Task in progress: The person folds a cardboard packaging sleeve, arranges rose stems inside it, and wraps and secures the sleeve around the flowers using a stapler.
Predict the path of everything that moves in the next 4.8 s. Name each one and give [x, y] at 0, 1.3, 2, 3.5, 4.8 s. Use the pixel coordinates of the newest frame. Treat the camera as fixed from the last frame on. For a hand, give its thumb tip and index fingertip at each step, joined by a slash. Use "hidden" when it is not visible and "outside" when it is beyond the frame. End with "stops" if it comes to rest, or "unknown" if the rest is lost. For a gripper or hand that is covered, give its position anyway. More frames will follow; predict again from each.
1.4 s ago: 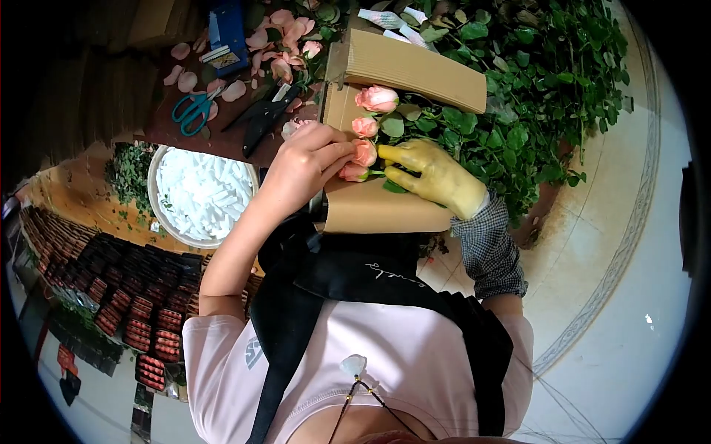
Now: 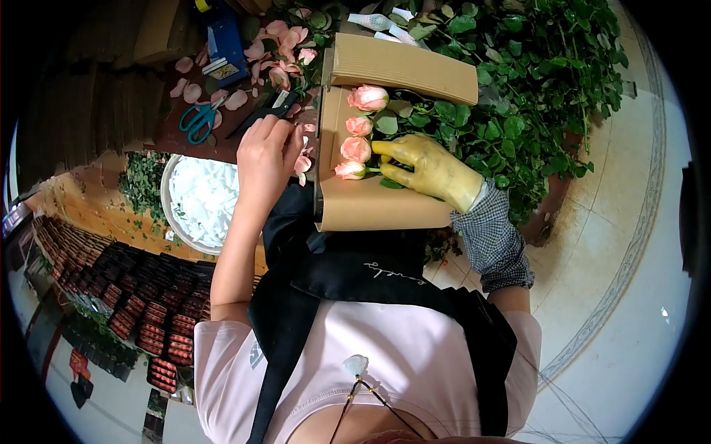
large cardboard divider sheet: hidden hidden hidden [424, 154] [365, 147]
left hand: [298, 132]/[289, 135] [326, 136]/[328, 128] [358, 127]/[342, 105] [322, 142]/[323, 127] [270, 176]/[271, 124]
right hand: [384, 170]/[377, 152] [377, 132]/[389, 122] [393, 124]/[382, 100] [526, 325]/[508, 243] [375, 150]/[361, 109]

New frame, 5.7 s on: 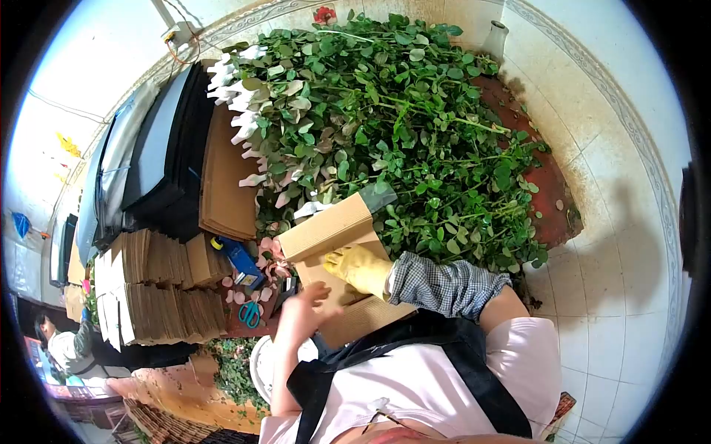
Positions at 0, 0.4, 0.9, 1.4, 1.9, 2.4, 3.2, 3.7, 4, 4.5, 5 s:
corrugated cardboard sleeve: [342, 272] [341, 255] [346, 256] [343, 259] [352, 266] stops
large cardboard divider sheet: [344, 277] [363, 254] stops
small cardboard strip: [315, 286] [321, 267] stops
long-stemmed pink rose: hidden hidden hidden [371, 157] [403, 162] [383, 284] [371, 289] [373, 290] [372, 290] [379, 292] [378, 292]
long-stemmed pink rose: hidden hidden hidden hidden hidden hidden hidden hidden [357, 67] [379, 262] [377, 268]
white foam bud net: hidden hidden hidden [318, 174] [316, 154] [339, 295] [338, 301] stops
left hand: [339, 306]/[324, 282] [351, 311]/[344, 300] [349, 310]/[345, 300] [354, 312]/[338, 301] [361, 312]/[341, 292] [341, 302]/[342, 288] [345, 306]/[337, 297] [347, 306]/[336, 297] [346, 306]/[337, 296] [341, 306]/[339, 299] [340, 301]/[330, 283]
right hand: [345, 285]/[324, 259] [356, 250]/[334, 228] [410, 232]/[415, 230] [404, 161]/[393, 147] [432, 171]/[427, 152] [419, 275]/[407, 256] [401, 50]/[388, 41] [387, 131]/[381, 114] [363, 69]/[365, 64] [424, 257]/[420, 254] [384, 146]/[382, 129]

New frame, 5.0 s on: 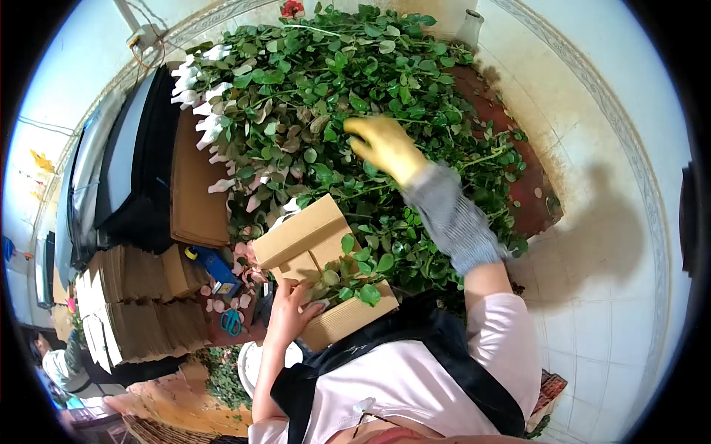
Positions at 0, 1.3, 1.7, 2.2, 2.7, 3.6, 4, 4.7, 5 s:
long-stemmed pink rose: [355, 294] [352, 296] [353, 295] [356, 296] [354, 296] [353, 299] [351, 299] [340, 302] [353, 295]
long-stemmed pink rose: hidden hidden hidden hidden [303, 88] [298, 130] [319, 197] [338, 261] [338, 258]
white foam bud net: hidden hidden hidden hidden hidden [213, 164] [257, 261] hidden hidden
left hand: [318, 306]/[307, 288] [317, 299]/[309, 286] [314, 299]/[302, 285] [315, 298]/[302, 282] [316, 297]/[303, 281] [315, 297]/[301, 284] [315, 298]/[302, 282] [311, 294]/[297, 277] [314, 296]/[296, 275]
right hand: [353, 145]/[351, 127] [428, 195]/[417, 177] [316, 95]/[311, 91] [298, 92]/[292, 82] [320, 88]/[318, 74] [334, 116]/[333, 109] [353, 169]/[334, 156] [379, 236]/[382, 238] [384, 247]/[373, 231]

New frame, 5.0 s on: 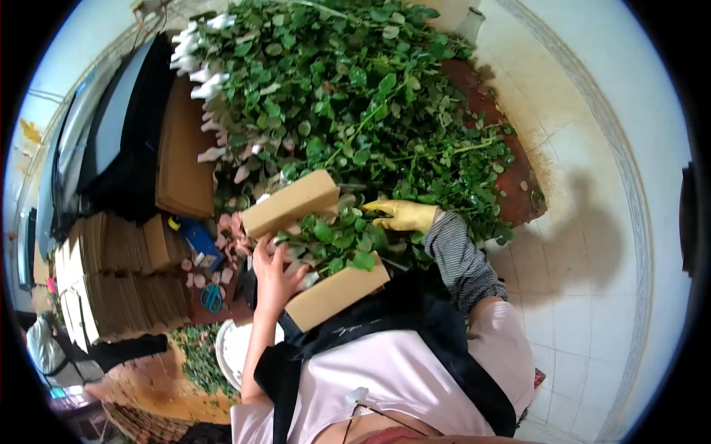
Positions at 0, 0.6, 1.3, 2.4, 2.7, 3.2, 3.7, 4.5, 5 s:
long-stemmed pink rose: [347, 264] [348, 268] [350, 264] [346, 265] [313, 275] [303, 281] [300, 274] stops
long-stemmed pink rose: [341, 218] [341, 218] [341, 218] [341, 218] [341, 218] [341, 218] [341, 218] [292, 245] [287, 245]
long-stemmed pink rose: [328, 231] [328, 224] hidden [276, 238] stops
long-stemmed pink rose: hidden [283, 143] [328, 192] [314, 218] [280, 229] stops
white foam bud net: [307, 281] [306, 280] [305, 281] [306, 280] [300, 282] [233, 278] hidden hidden hidden
white foam bud net: hidden hidden hidden hidden [283, 251] [283, 251] [283, 251] [281, 250] [264, 281]
white foam bud net: hidden [292, 251] hidden [277, 243] stops
white foam bud net: hidden [207, 176] [255, 231] [271, 234] stops
left hand: [301, 269]/[284, 245] [301, 269]/[281, 241] [302, 267]/[286, 242] [296, 270]/[284, 247] [273, 277]/[272, 278] [224, 283]/[229, 284] [272, 273]/[269, 280] [285, 255]/[277, 252] [249, 273]/[245, 268]
right hand: [374, 222]/[363, 207] [318, 128]/[316, 136] [397, 173]/[382, 168] [381, 192]/[383, 181] [325, 274]/[308, 254] [321, 270]/[322, 267] [318, 257]/[316, 254] [310, 243]/[311, 236] [306, 239]/[306, 230]

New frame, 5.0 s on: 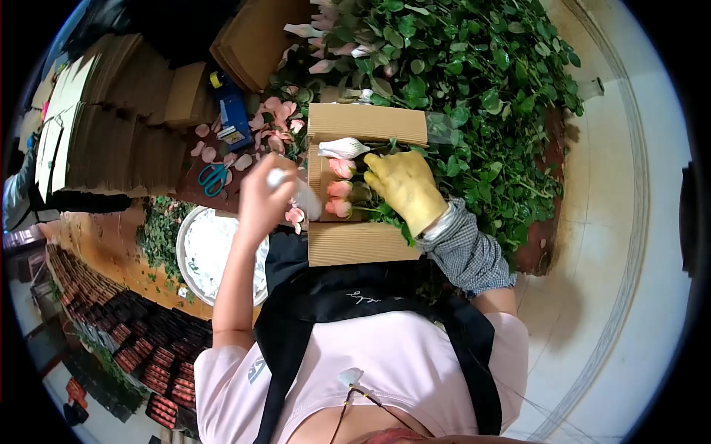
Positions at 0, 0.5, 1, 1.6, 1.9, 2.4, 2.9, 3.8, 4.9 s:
long-stemmed pink rose: [351, 148] [357, 148] [358, 148] [342, 153] [342, 153] [342, 153] [342, 153] [341, 149] [333, 150]
left hand: [291, 179]/[288, 171] [318, 165]/[313, 162] [343, 160]/[336, 156] [231, 221]/[226, 216] [312, 191]/[314, 185] [312, 193]/[317, 186] [350, 214]/[344, 209] [345, 172]/[329, 153] [343, 204]/[336, 189]
right hand: [368, 175]/[373, 166] [372, 166]/[377, 163] [377, 165]/[378, 163] [357, 196]/[354, 180] [353, 210]/[363, 199] [351, 210]/[358, 198] [348, 183]/[359, 179] [363, 184]/[363, 171] [348, 169]/[344, 148]

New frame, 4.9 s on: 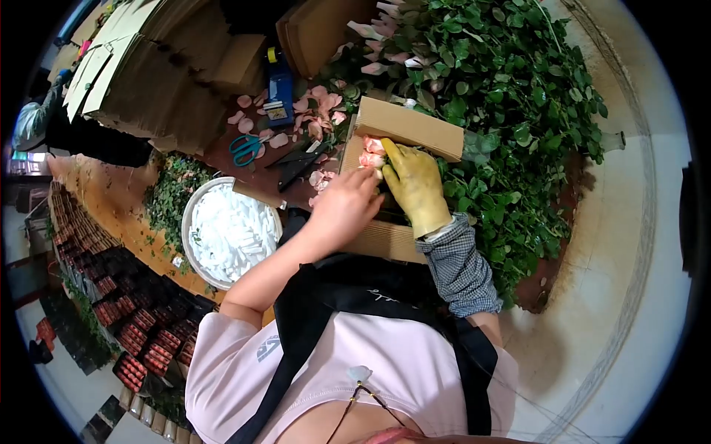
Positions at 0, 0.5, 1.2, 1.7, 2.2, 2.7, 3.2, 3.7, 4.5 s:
corrugated cardboard sleeve: [398, 182] [398, 182] [398, 182] [398, 182] [398, 182] [398, 182] [400, 170] [378, 176] [404, 173]
small cardboard strip: hidden [234, 51] [245, 48] [262, 176] [385, 175] [389, 178] [385, 174] [365, 169] [396, 153]
left hand: [376, 196]/[374, 180] [258, 80]/[257, 68] [247, 71]/[223, 49] [247, 179]/[255, 175] [366, 181]/[350, 162] [379, 215]/[390, 160] [375, 192]/[387, 161] [378, 207]/[381, 163] [376, 209]/[393, 179]
right hand: [387, 166]/[387, 145] [373, 195]/[380, 179] [377, 191]/[381, 171] [380, 189]/[382, 176] [398, 171]/[394, 169] [400, 176]/[401, 171] [434, 239]/[432, 213] [388, 239]/[393, 231] [433, 142]/[435, 121]

